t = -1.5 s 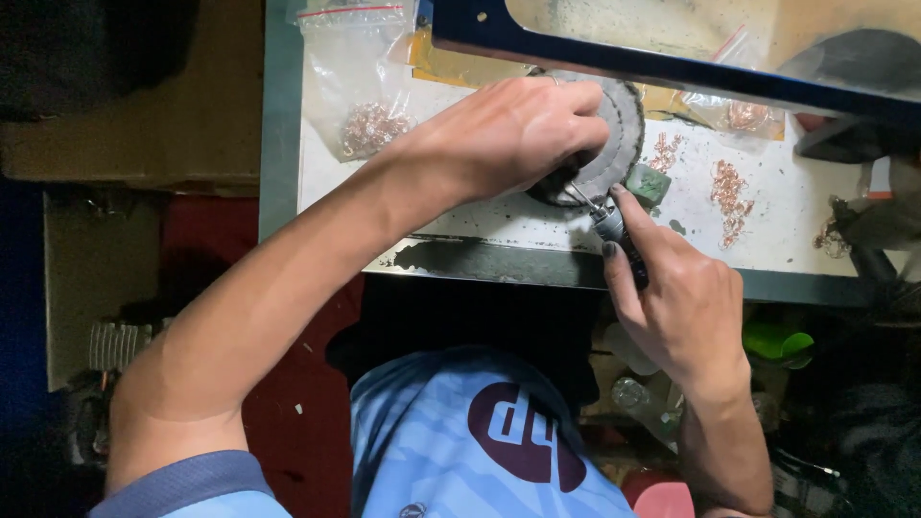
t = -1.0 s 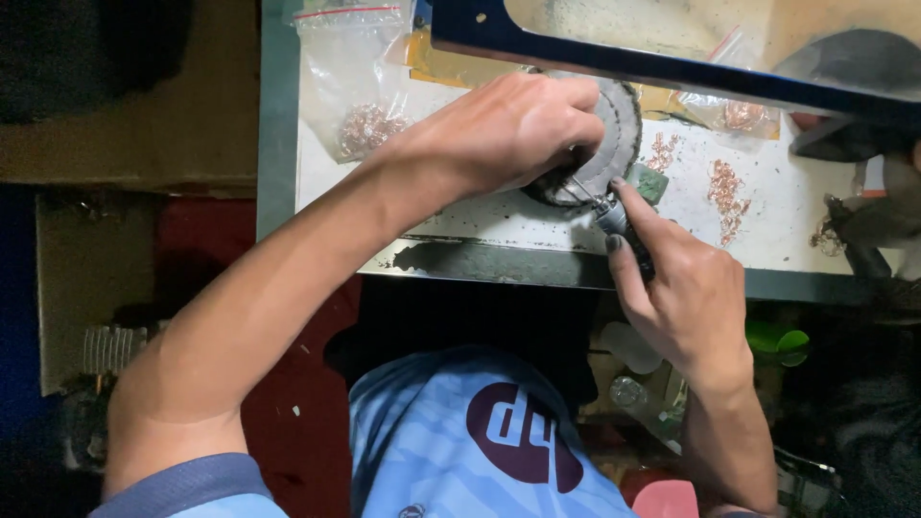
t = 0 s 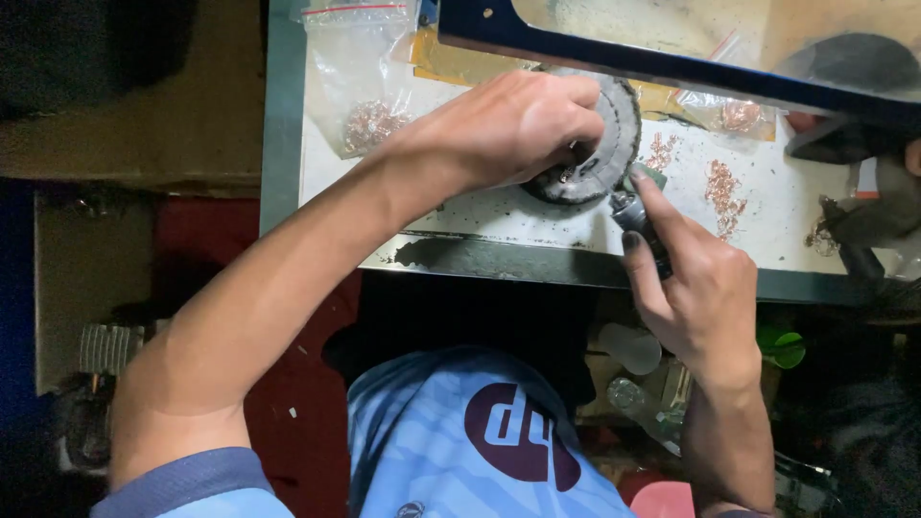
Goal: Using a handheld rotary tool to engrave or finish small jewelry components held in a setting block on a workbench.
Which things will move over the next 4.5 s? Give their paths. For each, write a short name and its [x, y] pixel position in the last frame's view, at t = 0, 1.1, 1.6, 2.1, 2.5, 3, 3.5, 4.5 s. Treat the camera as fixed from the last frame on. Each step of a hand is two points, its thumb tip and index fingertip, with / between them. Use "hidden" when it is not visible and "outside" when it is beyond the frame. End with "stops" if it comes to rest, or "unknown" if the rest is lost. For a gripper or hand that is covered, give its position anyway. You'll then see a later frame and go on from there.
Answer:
handheld rotary tool: [635, 220] [673, 244] [659, 242] [741, 231] [737, 223] [737, 222] [719, 241] [673, 263]
small metal jewelry piece: [567, 174] hidden [460, 202] hidden hidden hidden hidden hidden
small metal jewelry piece: hidden hidden hidden hidden hidden hidden [641, 147] [589, 212]
left hand: [568, 134]/[544, 157] [534, 179]/[531, 168] [438, 191]/[442, 193] [459, 164]/[484, 148] [665, 140]/[666, 148] [674, 121]/[667, 119] [661, 166]/[657, 164] [578, 217]/[590, 196]
right hand: [633, 241]/[634, 178] [668, 260]/[681, 208] [664, 259]/[671, 209] [733, 243]/[740, 208] [735, 238]/[744, 199] [736, 235]/[745, 195] [696, 256]/[709, 229] [630, 254]/[657, 247]

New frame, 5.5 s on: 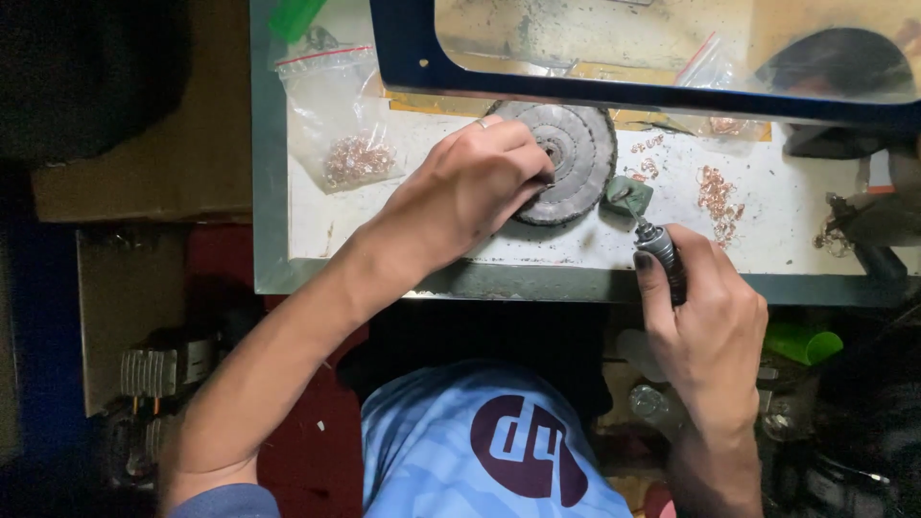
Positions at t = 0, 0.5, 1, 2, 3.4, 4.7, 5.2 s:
handheld rotary tool: [658, 250] [628, 248] [599, 229] [577, 232] [667, 242] [746, 238] [682, 257]
small metal jewelry piece: [548, 181] [533, 179] [536, 181] [518, 191] [524, 186] hidden hidden
left hand: [525, 182]/[514, 189] [511, 154]/[497, 167] [515, 163]/[508, 166] [515, 147]/[495, 175] [508, 160]/[502, 168] [710, 151]/[679, 160] [606, 192]/[607, 184]
right hand: [645, 257]/[663, 238] [620, 259]/[636, 232] [592, 244]/[602, 191] [571, 245]/[580, 186] [660, 249]/[678, 196] [740, 240]/[753, 199] [673, 264]/[691, 215]

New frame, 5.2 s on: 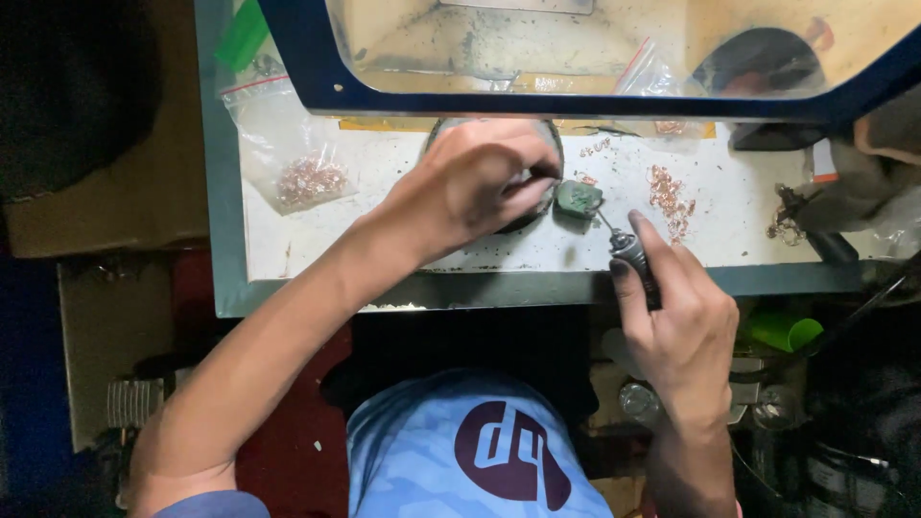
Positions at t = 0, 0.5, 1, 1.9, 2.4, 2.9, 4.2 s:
handheld rotary tool: [630, 256] [616, 245] [575, 252] [540, 249] [540, 248] [559, 248] [536, 239]
small metal jewelry piece: hidden [491, 187] [491, 206] [483, 209] [481, 212] [485, 213] [482, 203]
left hand: [551, 197]/[552, 190] [480, 200]/[476, 180] [476, 195]/[475, 189] [479, 188]/[468, 192] [475, 189]/[465, 195] [476, 185]/[464, 195] [478, 194]/[475, 190]
right hand: [622, 264]/[636, 214] [604, 256]/[624, 209] [569, 266]/[578, 216] [536, 260]/[542, 208] [538, 262]/[540, 208] [558, 262]/[555, 210] [537, 253]/[534, 200]

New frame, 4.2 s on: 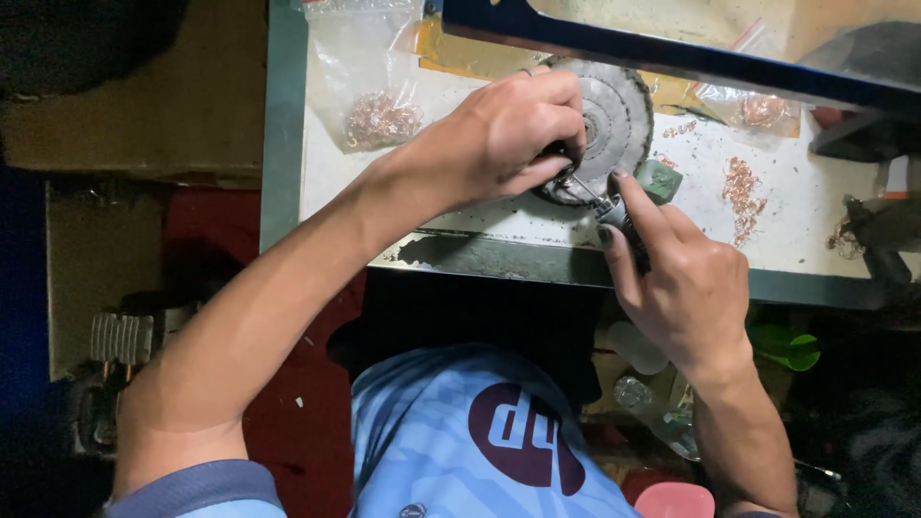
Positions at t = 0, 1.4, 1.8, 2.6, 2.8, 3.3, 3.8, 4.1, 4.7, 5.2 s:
handheld rotary tool: [614, 216] [616, 217] [672, 242] [708, 256] [691, 263] [687, 268] [700, 270] [762, 275] [730, 277] [723, 279]
small metal jewelry piece: hidden hidden hidden hidden hidden hidden hidden [681, 249] [658, 268] [658, 261]
left hand: [561, 159]/[563, 155] [552, 143]/[559, 152] [547, 157]/[547, 155] [496, 178]/[517, 155] [605, 145]/[600, 159] [650, 120]/[665, 139] [712, 160]/[693, 180] [658, 251]/[677, 244] [641, 280]/[662, 260] [636, 273]/[652, 254]
right hand: [612, 230]/[621, 174] [608, 230]/[621, 171] [664, 256]/[682, 203] [699, 269]/[709, 219] [687, 277]/[688, 239] [686, 279]/[679, 240] [673, 287]/[687, 245] [705, 275]/[724, 241] [671, 272]/[679, 256] [663, 273]/[677, 258]

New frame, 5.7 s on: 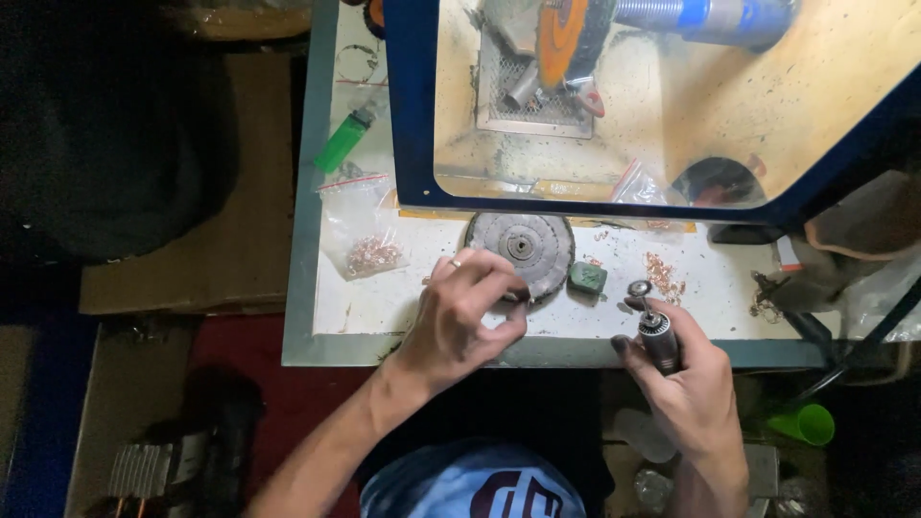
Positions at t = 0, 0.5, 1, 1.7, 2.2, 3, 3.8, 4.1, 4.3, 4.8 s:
handheld rotary tool: [659, 340] [620, 323] [570, 312] [563, 314] [562, 311] [561, 312] [556, 317] [562, 322] [620, 320] [630, 320]
small metal jewelry piece: [527, 301] [520, 273] [521, 275] [522, 277] [520, 274] [520, 275] [518, 280] [519, 283] [496, 289] [431, 306]
left hand: [524, 306]/[520, 289] [512, 275]/[511, 264] [510, 282]/[508, 271] [510, 276]/[510, 269] [513, 275]/[510, 270] [508, 269]/[509, 272] [511, 271]/[508, 268] [511, 273]/[508, 269] [495, 281]/[497, 266] [421, 324]/[421, 309]
right hand: [624, 347]/[641, 305] [610, 334]/[623, 305] [573, 333]/[569, 282] [564, 332]/[559, 280] [566, 329]/[560, 278] [562, 330]/[555, 281] [556, 334]/[548, 282] [563, 337]/[558, 289] [619, 340]/[628, 287] [625, 333]/[637, 289]

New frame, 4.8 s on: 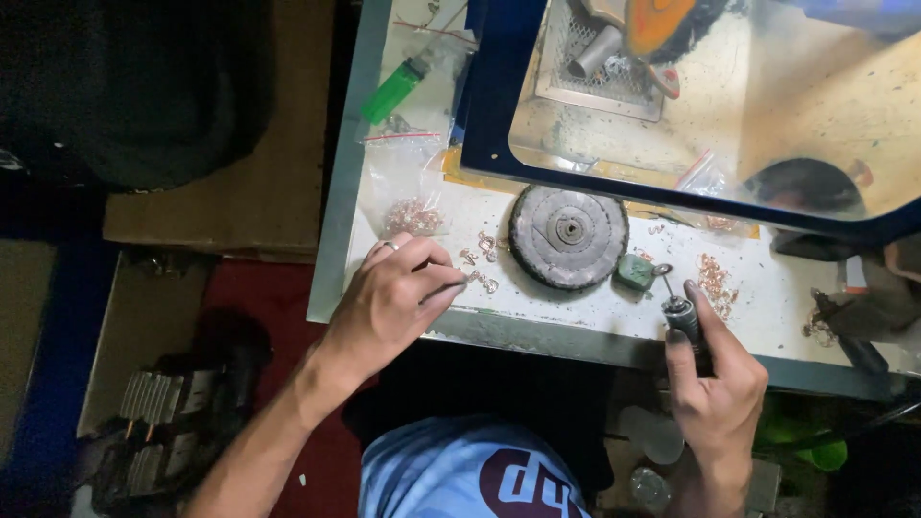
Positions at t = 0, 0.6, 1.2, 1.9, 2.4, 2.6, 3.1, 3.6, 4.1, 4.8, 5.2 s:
handheld rotary tool: [681, 319] [682, 342] [681, 344] [684, 347] [683, 342] [693, 344] [684, 324] [678, 319] [604, 302] [602, 303] [617, 291]
left hand: [457, 293]/[460, 278] [573, 261]/[581, 247] [674, 239]/[654, 256] [700, 196]/[683, 213] [664, 199]/[671, 221] [649, 210]/[647, 222] [543, 260]/[552, 245] [536, 257]/[528, 264] [543, 240]/[554, 244] [548, 244]/[556, 239] [545, 245]/[562, 242]
right hand: [673, 332]/[694, 288] [668, 353]/[666, 319] [650, 352]/[669, 352] [649, 354]/[669, 353] [653, 351]/[673, 353] [682, 361]/[671, 347] [683, 335]/[690, 315] [676, 331]/[684, 310] [601, 317]/[605, 266] [594, 313]/[601, 263] [612, 306]/[615, 255]

